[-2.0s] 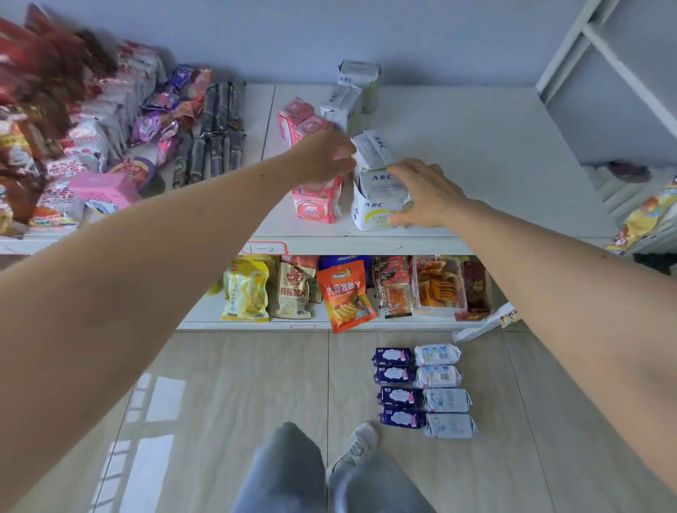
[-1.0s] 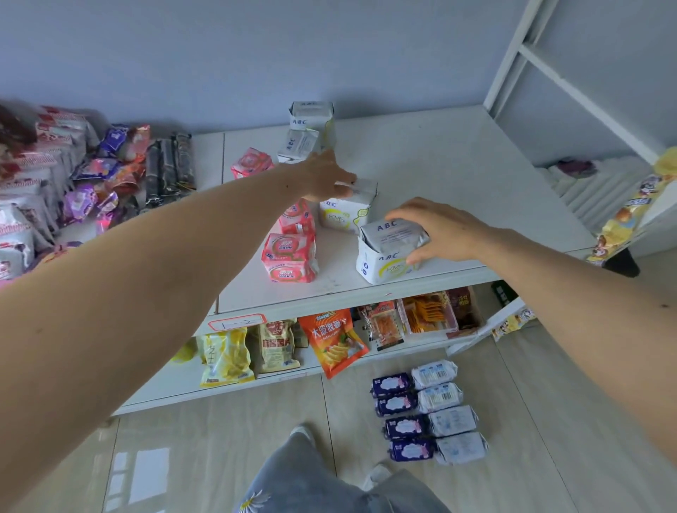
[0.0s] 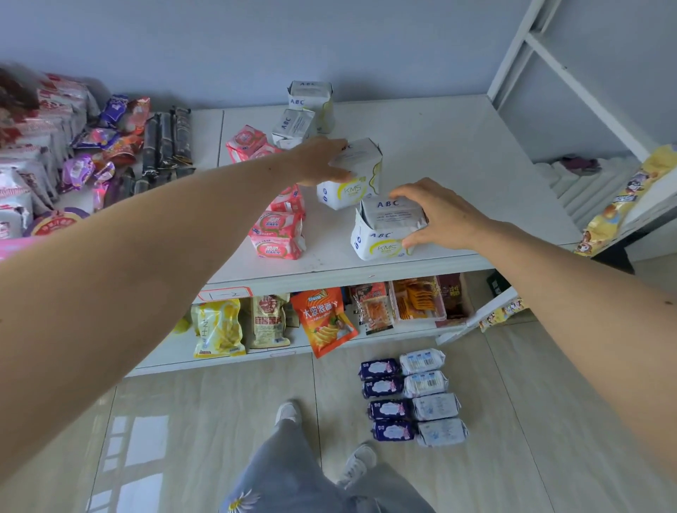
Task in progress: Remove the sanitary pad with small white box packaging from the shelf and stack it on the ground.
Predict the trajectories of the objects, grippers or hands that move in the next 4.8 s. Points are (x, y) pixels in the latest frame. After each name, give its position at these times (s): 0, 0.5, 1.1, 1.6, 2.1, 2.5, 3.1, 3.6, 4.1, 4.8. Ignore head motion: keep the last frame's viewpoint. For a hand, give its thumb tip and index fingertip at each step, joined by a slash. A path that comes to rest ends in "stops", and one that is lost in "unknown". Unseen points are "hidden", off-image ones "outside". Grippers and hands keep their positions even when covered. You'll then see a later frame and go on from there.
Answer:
small white ABC pad box: (387, 228) (403, 289) (395, 415) (363, 423) (343, 413) (342, 394) stops
small white ABC pad box: (351, 175) (357, 222) (340, 372) (332, 398) (331, 382) (338, 371) stops
left hand: (348, 174)/(340, 153) (353, 224)/(348, 185) (331, 384)/(326, 335) (328, 408)/(327, 378) (329, 388)/(328, 368) (335, 377)/(336, 358) (337, 376)/(342, 364) (324, 391)/(329, 383) (321, 382)/(328, 378) (220, 242)/(233, 232)
right hand: (403, 245)/(391, 196) (421, 317)/(409, 255) (410, 448)/(400, 382) (372, 442)/(364, 403) (350, 425)/(345, 399) (349, 406)/(346, 384) (351, 410)/(352, 385) (364, 413)/(360, 400) (386, 387)/(381, 374) (325, 246)/(319, 231)

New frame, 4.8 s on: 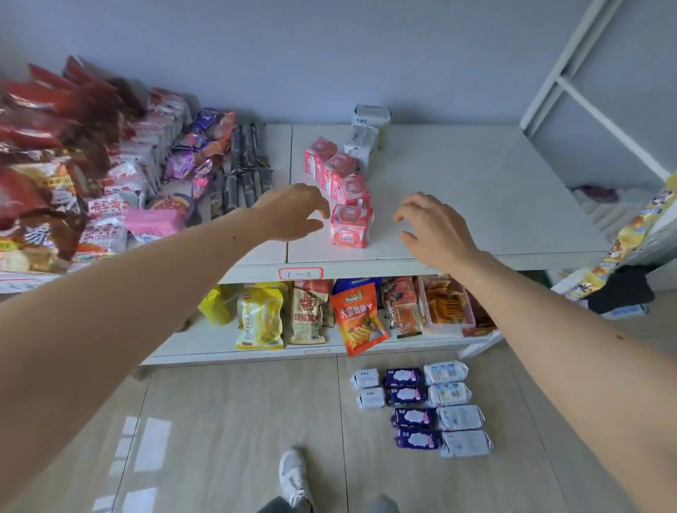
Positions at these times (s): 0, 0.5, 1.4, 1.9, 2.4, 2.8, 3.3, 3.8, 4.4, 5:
small white ABC pad box: (361, 145) (361, 145) (371, 156) (376, 162) (398, 174) (400, 174) (444, 180) (493, 289) (439, 438) (383, 453)
small white ABC pad box: (371, 122) (371, 122) (371, 122) (370, 126) (367, 131) (366, 132) (395, 122) (447, 222) (393, 390) (363, 424)
left hand: (321, 221)/(328, 215) (321, 157)/(326, 152) (362, 158)/(377, 128) (366, 117)/(367, 107) (371, 131)/(371, 115) (374, 135)/(373, 113) (399, 126)/(401, 97) (450, 236)/(463, 197) (397, 405)/(404, 377) (364, 434)/(368, 415)
right hand: (406, 229)/(400, 218) (395, 166)/(393, 150) (387, 170)/(399, 127) (384, 170)/(385, 140) (407, 182)/(406, 148) (410, 182)/(409, 146) (454, 194)/(455, 154) (508, 315)/(507, 261) (450, 457)/(441, 412) (389, 468)/(386, 438)

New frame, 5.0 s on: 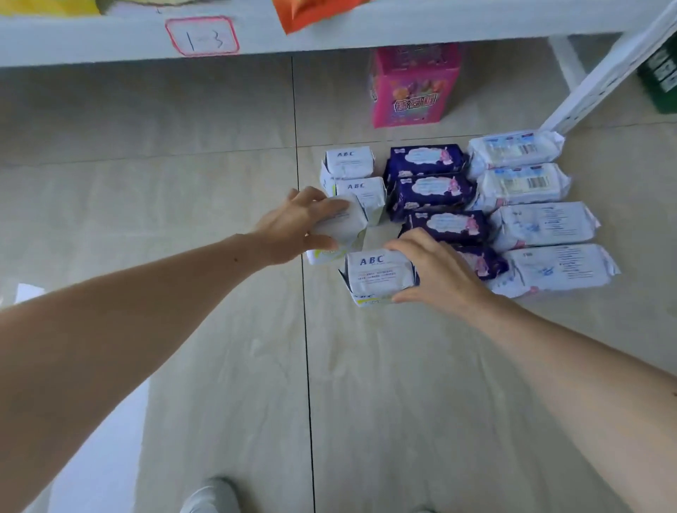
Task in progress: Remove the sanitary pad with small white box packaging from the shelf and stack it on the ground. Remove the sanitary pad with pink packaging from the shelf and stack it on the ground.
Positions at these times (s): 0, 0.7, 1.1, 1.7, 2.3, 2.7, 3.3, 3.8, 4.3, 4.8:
small white ABC pad box: (379, 276) (377, 292) (367, 290) (368, 275) (375, 273) stops
small white ABC pad box: (336, 227) (346, 254) (351, 252) (371, 238) (368, 231) stops
left hand: (334, 240)/(344, 201) (344, 244)/(347, 214) (338, 255)/(340, 226) (356, 239)/(357, 217) (326, 193)/(339, 192) unknown
right hand: (392, 304)/(387, 247) (384, 311)/(382, 269) (379, 309)/(375, 285) (379, 295)/(379, 272) (502, 235)/(469, 197) unknown

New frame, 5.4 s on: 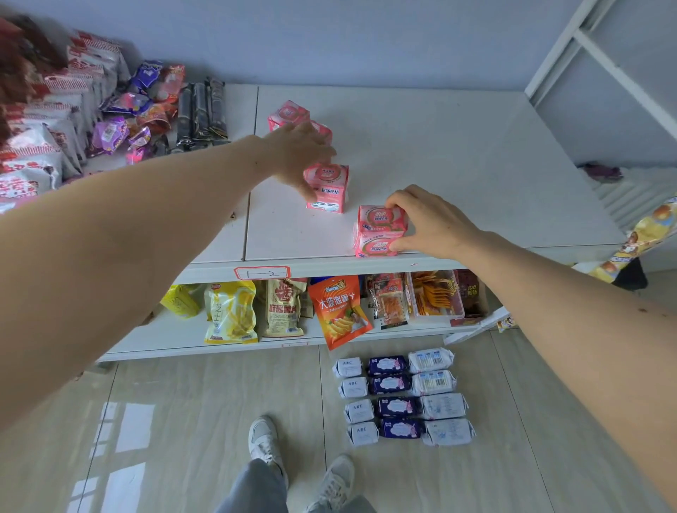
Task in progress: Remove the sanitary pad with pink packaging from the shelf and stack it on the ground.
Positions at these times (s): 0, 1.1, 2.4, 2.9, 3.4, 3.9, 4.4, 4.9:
small pink pad pack: (381, 231) (378, 229) (329, 416) (319, 415) (321, 395) stops
small pink pad pack: (327, 187) (323, 198) (298, 390) (307, 396) (315, 381) stops
left hand: (318, 201)/(331, 154) (344, 202)/(332, 163) (300, 418)/(296, 384) (304, 410)/(307, 387) (310, 393)/(314, 375) (315, 391)/(318, 369) (302, 393)/(302, 377) (293, 403)/(296, 391)
right hand: (389, 250)/(388, 212) (386, 248)/(386, 209) (333, 453)/(331, 402) (320, 434)/(321, 408) (323, 406)/(327, 394) (324, 408)/(328, 393) (324, 411)/(328, 400) (338, 411)/(337, 403)

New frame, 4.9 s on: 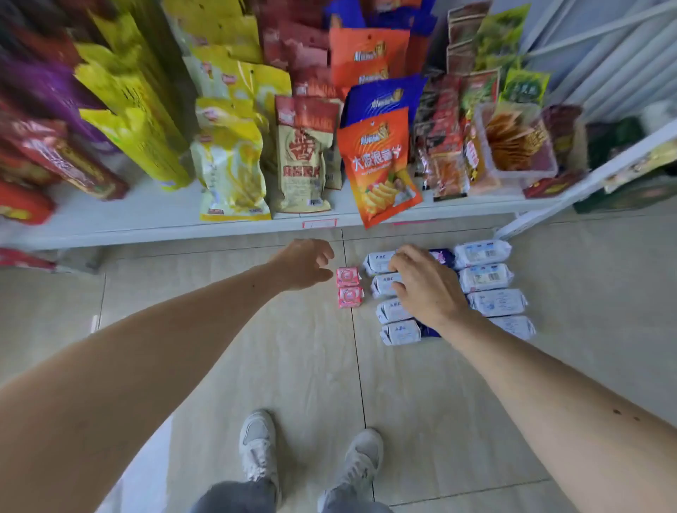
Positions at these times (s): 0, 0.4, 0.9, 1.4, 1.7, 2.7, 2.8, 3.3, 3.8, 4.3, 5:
small pink pad pack: outside outside outside outside outside outside outside outside hidden (674, 187) (402, 361)
small pink pad pack: outside outside outside outside outside outside outside outside hidden outside (376, 318)
left hand: (330, 272)/(331, 259) (381, 174)/(378, 154) outside outside outside outside outside outside unknown
right hand: (398, 278)/(396, 269) (497, 144)/(487, 123) outside outside outside outside outside outside unknown

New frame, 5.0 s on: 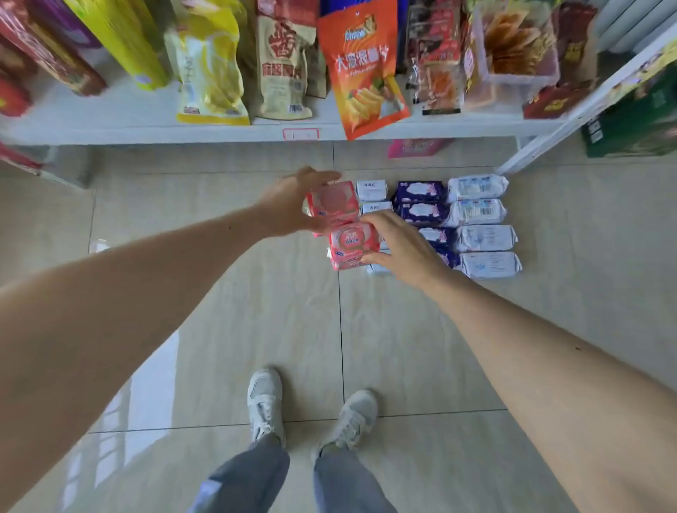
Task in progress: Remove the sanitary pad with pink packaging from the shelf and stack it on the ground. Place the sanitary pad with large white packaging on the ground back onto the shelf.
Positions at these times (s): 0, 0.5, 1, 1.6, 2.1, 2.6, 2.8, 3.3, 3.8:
small pink pad pack: (353, 244) (342, 271) stops
small pink pad pack: (333, 205) (333, 247) stops
left hand: (329, 230)/(336, 178) (330, 266)/(334, 239) (329, 262)/(335, 238) (323, 244)/(325, 236) (370, 234)/(375, 222) (448, 247)/(455, 232) (468, 248)/(473, 233) (482, 245)/(487, 233) (484, 253)/(491, 235)
right hand: (362, 261)/(359, 220) (346, 279)/(345, 259) (342, 276)/(344, 258) (346, 279)/(345, 257) (380, 274)/(378, 253) (464, 282)/(464, 259) (484, 282)/(486, 257) (490, 290)/(489, 258) (497, 292)/(496, 262)

